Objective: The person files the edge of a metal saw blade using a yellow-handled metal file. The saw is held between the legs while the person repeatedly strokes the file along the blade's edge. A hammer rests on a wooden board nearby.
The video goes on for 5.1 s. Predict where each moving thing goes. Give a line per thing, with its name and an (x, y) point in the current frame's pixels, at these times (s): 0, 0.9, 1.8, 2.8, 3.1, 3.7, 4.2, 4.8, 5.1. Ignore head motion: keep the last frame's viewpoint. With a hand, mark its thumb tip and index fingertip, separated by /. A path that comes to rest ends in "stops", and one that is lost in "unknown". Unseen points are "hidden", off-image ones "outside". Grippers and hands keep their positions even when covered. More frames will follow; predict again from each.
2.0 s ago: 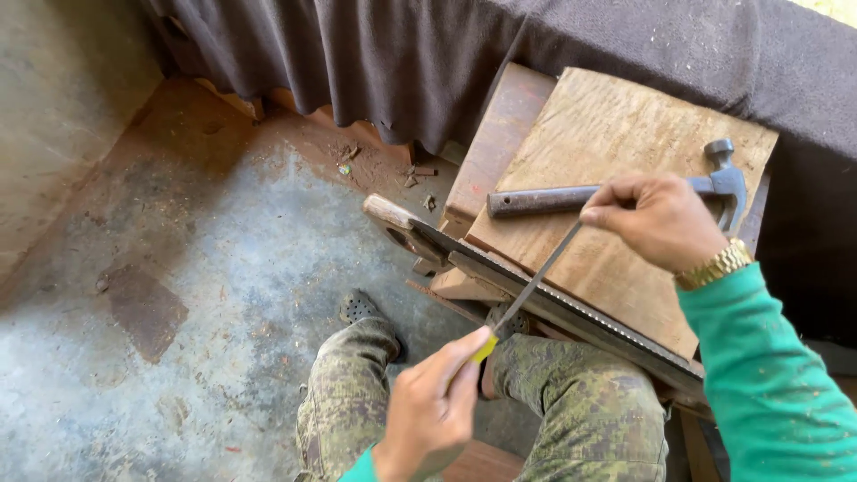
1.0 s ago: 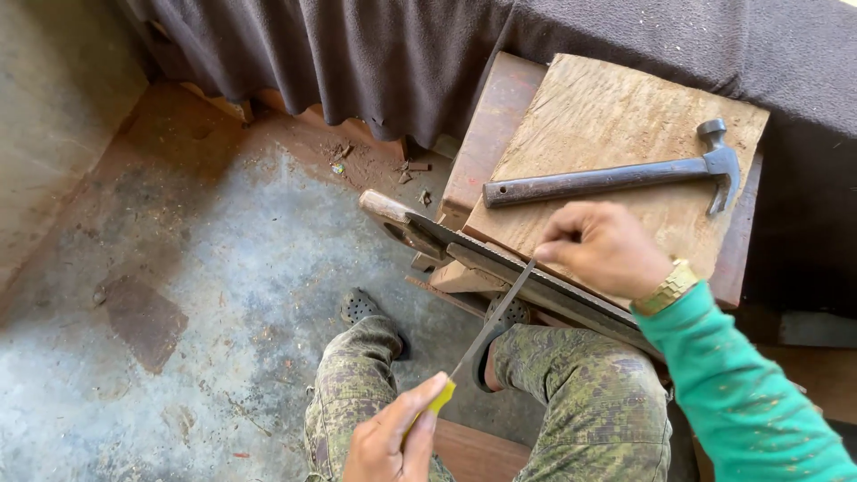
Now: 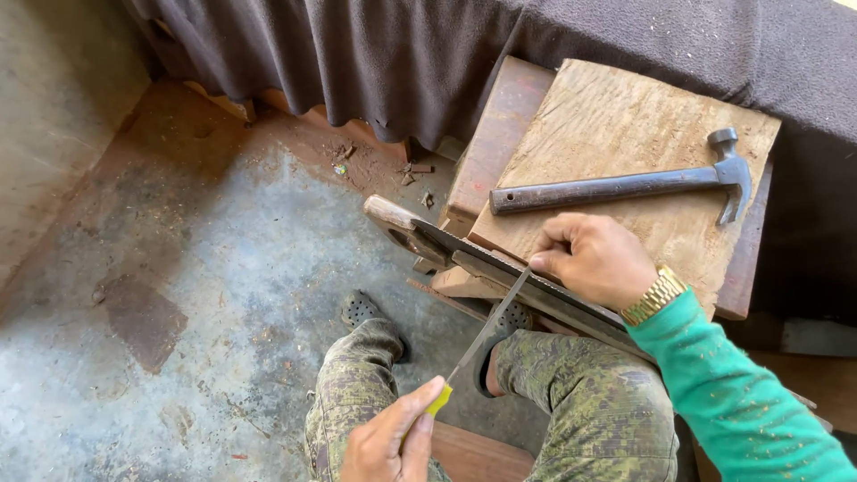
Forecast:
yellow-handled metal file: (479, 341) (503, 303) (520, 268) (503, 288) (461, 340) (475, 321) (516, 258) (476, 298) (493, 279)
left hand: (429, 424)/(439, 386) (454, 381)/(468, 340) (478, 333)/(488, 299) (458, 364)/(470, 326) (410, 424)/(419, 388) (426, 401)/(437, 364) (474, 320)/(483, 285) (424, 378)/(435, 339) (445, 357)/(456, 319)
right hand: (538, 262)/(544, 265) (556, 229)/(551, 235) (579, 192)/(579, 200) (569, 203)/(567, 206) (524, 258)/(523, 258) (535, 238)/(537, 242) (580, 174)/(580, 180) (529, 219)/(526, 230) (559, 196)/(557, 198)

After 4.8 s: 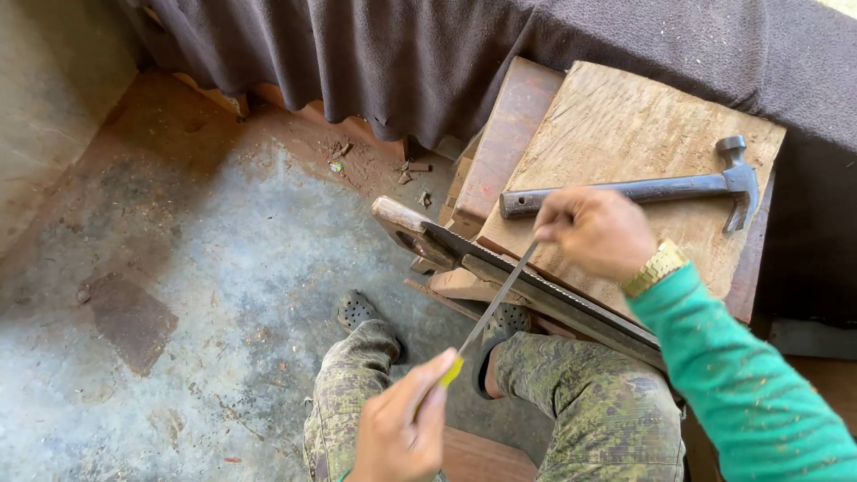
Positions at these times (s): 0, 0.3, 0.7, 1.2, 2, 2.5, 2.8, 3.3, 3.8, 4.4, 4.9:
yellow-handled metal file: (491, 309) (512, 291) (469, 343) (499, 303) (496, 297) (506, 272) (475, 313) (496, 274) (456, 340) (465, 307) (493, 264)
left hand: (439, 391)/(452, 352) (465, 371)/(477, 333) (418, 427)/(432, 388) (448, 388)/(460, 347) (445, 378)/(457, 339) (463, 339)/(473, 305) (426, 391)/(436, 356) (451, 343)/(464, 307) (399, 428)/(409, 389) (410, 395)/(426, 356) (448, 333)/(458, 297)
right hand: (544, 230)/(541, 241) (576, 208)/(575, 210) (533, 260)/(533, 264) (569, 219)/(565, 220) (561, 213)/(563, 218) (569, 197)/(564, 204) (543, 226)/(538, 229) (555, 198)/(555, 206) (518, 262)/(519, 264) (529, 224)/(528, 228) (554, 189)/(547, 196)

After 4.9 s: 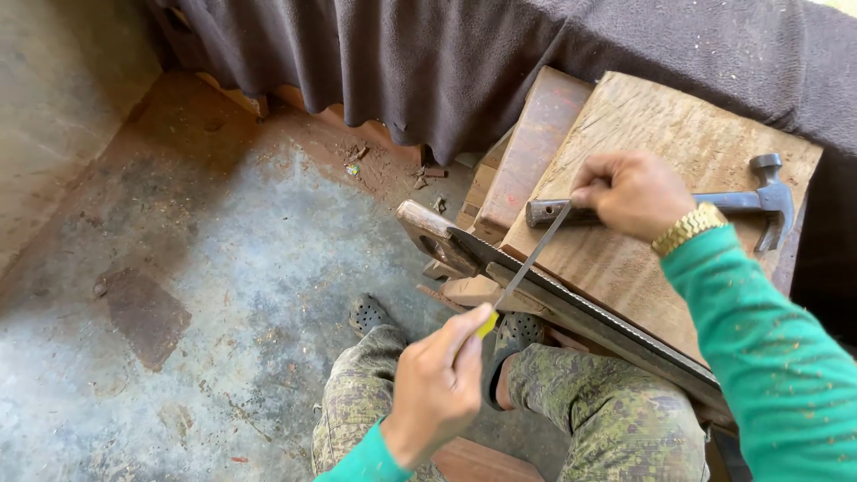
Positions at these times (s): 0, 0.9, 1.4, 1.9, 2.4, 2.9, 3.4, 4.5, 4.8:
yellow-handled metal file: (521, 273) (525, 272) (490, 303) (468, 335) (522, 262) (466, 323) (479, 308) (471, 296) (503, 262)
left hand: (477, 343)/(488, 307) (478, 339)/(493, 305) (435, 382)/(451, 343) (412, 419)/(425, 377) (476, 323)/(490, 292) (409, 408)/(422, 368) (420, 391)/(434, 355) (416, 377)/(430, 341) (454, 334)/(469, 294)
right hand: (583, 198)/(576, 205) (595, 190)/(600, 194) (558, 230)/(546, 239) (537, 252)/(535, 257) (590, 182)/(591, 185) (532, 248)/(535, 249) (549, 225)/(543, 229) (532, 221)/(531, 231) (579, 177)/(583, 180)

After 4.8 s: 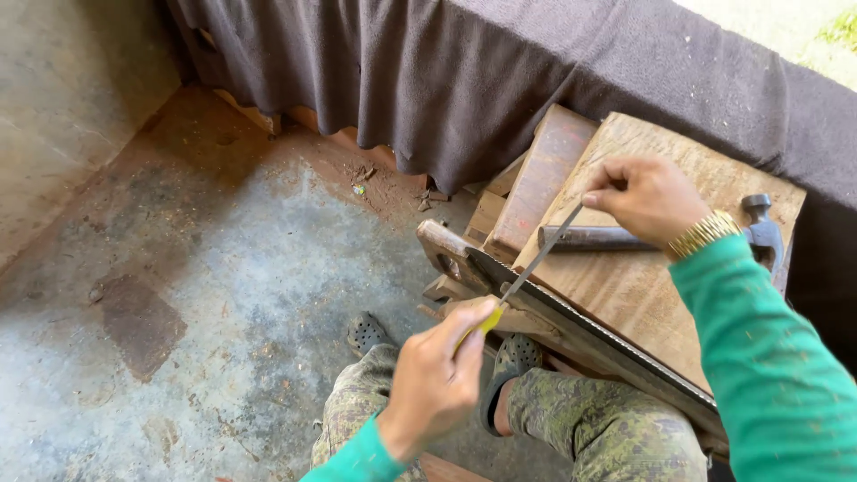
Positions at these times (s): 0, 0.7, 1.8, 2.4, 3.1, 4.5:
yellow-handled metal file: (524, 276) (522, 270) (518, 264) (476, 316) (459, 330) (455, 321)
left hand: (481, 339)/(496, 302) (481, 321)/(493, 293) (482, 309)/(496, 282) (425, 389)/(438, 354) (402, 404)/(418, 370) (399, 390)/(415, 355)
right hand: (593, 201)/(596, 205) (588, 200)/(592, 205) (578, 194)/(581, 203) (534, 249)/(534, 257) (530, 258)/(529, 259) (525, 245)/(523, 254)

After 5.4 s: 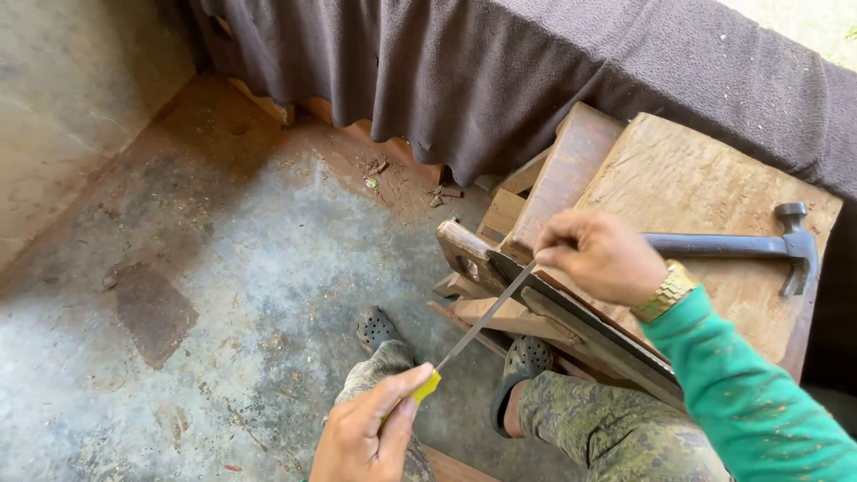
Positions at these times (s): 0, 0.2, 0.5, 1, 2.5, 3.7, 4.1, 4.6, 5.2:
yellow-handled metal file: (473, 332) (482, 317) (531, 259) (472, 328) (373, 381) (298, 437) (231, 463) (195, 481) outside
hand saw clamped in wooden frame: (592, 340) (592, 340) (592, 340) (592, 340) (592, 352) (498, 393) (400, 275) (258, 180) (130, 302)
left hand: (412, 408)/(428, 374) (423, 389)/(441, 355) (489, 310)/(505, 283) (414, 401)/(431, 369) (381, 434)/(377, 410) outside/(310, 462) outside/(277, 475) (290, 474)/(238, 468) outside
right hand: (543, 258)/(544, 266) (549, 245)/(548, 254) (603, 189)/(606, 192) (545, 255)/(544, 257) (667, 416)/(681, 402) (510, 381)/(523, 449) (363, 269)/(376, 320) (160, 110)/(147, 169) (191, 265)/(104, 271)

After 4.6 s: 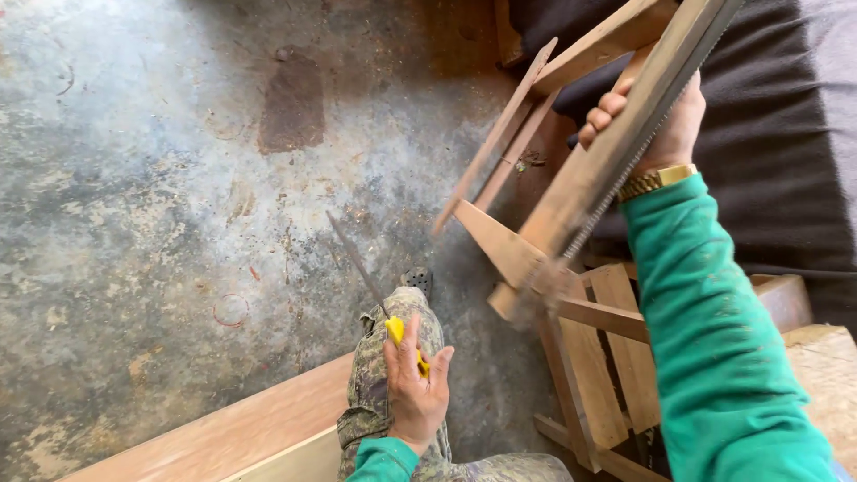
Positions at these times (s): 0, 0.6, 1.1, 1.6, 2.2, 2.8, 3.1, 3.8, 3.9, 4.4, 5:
yellow-handled metal file: (376, 295) (204, 176) (427, 163) (682, 295) (690, 331) (667, 305) (657, 310) (568, 332) (568, 333) (558, 322) (551, 324)
hand saw clamped in wooden frame: (623, 141) (494, 148) (582, 303) outside outside outside outside outside outside outside outside
left hand: (448, 351)/(418, 315) (317, 193)/(270, 172) (464, 248)/(457, 199) (645, 401)/(658, 352) (655, 413)/(666, 376) (649, 385)/(642, 334) (644, 384)/(646, 339) (537, 377)/(559, 340) (537, 379)/(549, 334) (529, 364)/(537, 327) (525, 361)/(534, 327)
right hand: (692, 57)/(636, 84) (625, 182)/(567, 130) (659, 372)/(627, 368) outside outside outside/(707, 474) outside outside outside outside outside

